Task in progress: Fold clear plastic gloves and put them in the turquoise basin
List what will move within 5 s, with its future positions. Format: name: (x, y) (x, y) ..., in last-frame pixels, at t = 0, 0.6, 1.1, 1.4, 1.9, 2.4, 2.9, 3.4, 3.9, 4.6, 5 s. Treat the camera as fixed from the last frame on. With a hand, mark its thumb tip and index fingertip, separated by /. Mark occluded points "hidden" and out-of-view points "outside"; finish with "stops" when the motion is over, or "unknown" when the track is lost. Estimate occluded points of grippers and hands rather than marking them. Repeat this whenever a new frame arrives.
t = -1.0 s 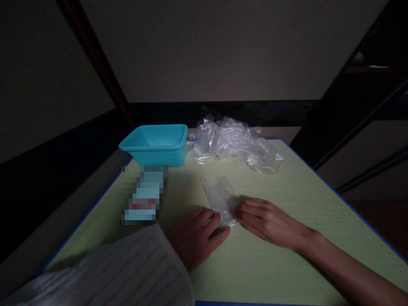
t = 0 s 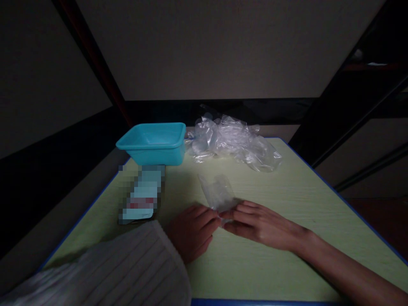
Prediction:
folded clear plastic glove: (218, 198) (219, 198) (220, 200) (221, 200) (220, 200) (221, 202) (220, 205) (222, 208) (224, 209) (224, 198) (223, 196)
left hand: (210, 235)/(221, 226) (212, 234)/(222, 225) (212, 245)/(221, 229) (213, 242)/(225, 226) (215, 241)/(222, 228) (215, 233)/(219, 220) (212, 217)/(217, 215) (212, 220)/(218, 218) (204, 215)/(213, 211) (199, 213)/(206, 197) (203, 215)/(212, 206)
right hand: (231, 230)/(223, 227) (237, 233)/(222, 229) (255, 225)/(238, 226) (255, 218)/(241, 219) (245, 222)/(239, 221) (243, 218)/(235, 218) (239, 232)/(232, 229) (238, 226)/(227, 217) (239, 224)/(234, 223) (229, 201)/(237, 207) (230, 198)/(236, 202)

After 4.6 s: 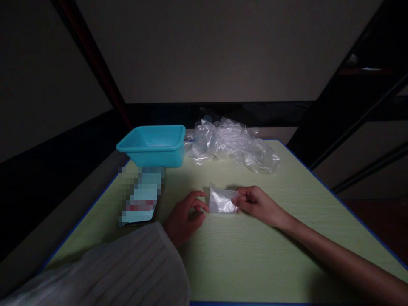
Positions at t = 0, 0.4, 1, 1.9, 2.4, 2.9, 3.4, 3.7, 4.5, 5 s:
left hand: (199, 216)/(206, 200) (203, 218)/(212, 209) (212, 235)/(223, 211) (213, 237)/(222, 212) (214, 236)/(222, 211) (215, 237)/(222, 211) (214, 236)/(223, 212) (214, 236)/(223, 212) (212, 232)/(223, 208) (209, 217)/(215, 215)
right hand: (229, 204)/(237, 209) (230, 200)/(236, 204) (234, 203)/(230, 188) (247, 211)/(228, 211) (230, 219)/(217, 199) (220, 236)/(212, 196) (228, 231)/(219, 193) (231, 224)/(222, 192) (228, 212)/(227, 215) (230, 216)/(226, 221)

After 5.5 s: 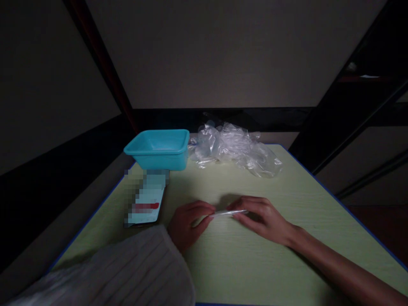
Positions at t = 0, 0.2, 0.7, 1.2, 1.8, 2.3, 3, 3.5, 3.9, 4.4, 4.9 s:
folded clear plastic glove: (228, 212) (227, 212) (226, 215) (224, 219) (224, 213) (228, 218) (224, 210) (218, 200) (224, 207) (227, 207) (225, 212)
left hand: (211, 214)/(215, 217) (211, 213)/(211, 219) (217, 210)/(209, 215) (217, 211)/(208, 217) (216, 208)/(208, 211) (217, 222)/(222, 217) (216, 221)/(219, 203) (212, 213)/(211, 193) (215, 221)/(217, 198) (215, 219)/(221, 205) (215, 217)/(218, 202)
right hand: (234, 214)/(231, 218) (234, 208)/(239, 218) (233, 214)/(229, 200) (230, 217)/(218, 200) (228, 215)/(220, 201) (231, 213)/(223, 207) (232, 210)/(224, 191) (229, 221)/(220, 192) (225, 222)/(221, 202) (228, 218)/(223, 203) (229, 222)/(218, 202)

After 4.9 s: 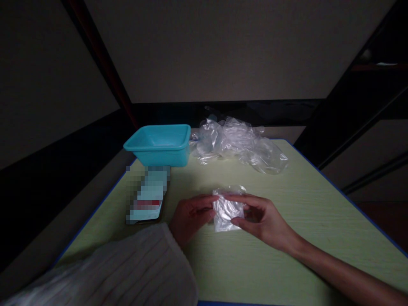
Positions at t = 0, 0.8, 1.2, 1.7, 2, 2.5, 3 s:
folded clear plastic glove: (228, 209) (228, 209) (230, 207) (230, 207) (230, 207) (237, 201) (279, 188)
turquoise plastic basin: (160, 144) (160, 144) (160, 144) (160, 145) (160, 145) (172, 139) (212, 174)
left hand: (218, 214)/(221, 200) (206, 193)/(205, 177) (166, 163)/(161, 158) (152, 153)/(151, 146) (154, 153)/(152, 148) (165, 158)/(159, 155) (195, 185)/(195, 180)
right hand: (233, 220)/(221, 200) (232, 220)/(222, 199) (232, 217)/(223, 197) (232, 216)/(224, 198) (232, 215)/(223, 198) (239, 210)/(230, 190) (281, 196)/(272, 172)

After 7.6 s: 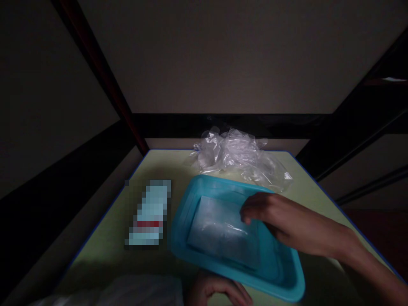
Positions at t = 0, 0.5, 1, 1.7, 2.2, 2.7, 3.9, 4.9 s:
turquoise plastic basin: (236, 235) (232, 231) (213, 203) (162, 151) (161, 156) hidden (161, 161) (161, 161)
loose clear plastic glove: (271, 172) (271, 172) (271, 172) (271, 172) (271, 172) (271, 172) (245, 194) (248, 233)
left hand: outside (230, 285)/(241, 282) (201, 223)/(200, 228) (167, 163)/(160, 173) (164, 158)/(160, 169) unknown

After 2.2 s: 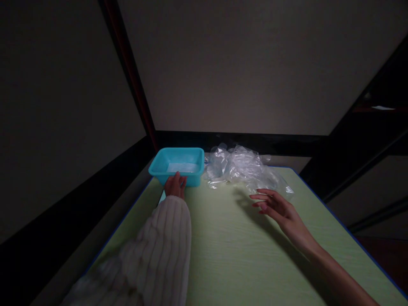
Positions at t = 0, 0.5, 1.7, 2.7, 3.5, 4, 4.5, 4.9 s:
loose clear plastic glove: (273, 181) (273, 181) (249, 200) (251, 230) (245, 241) (243, 243) (251, 253) (260, 263)
right hand: (260, 203)/(257, 192) (281, 194)/(275, 191) (260, 212)/(252, 197) (268, 206)/(265, 203) (245, 259)/(233, 228) (245, 259)/(232, 229) (253, 220)/(250, 208) (248, 235)/(252, 234)

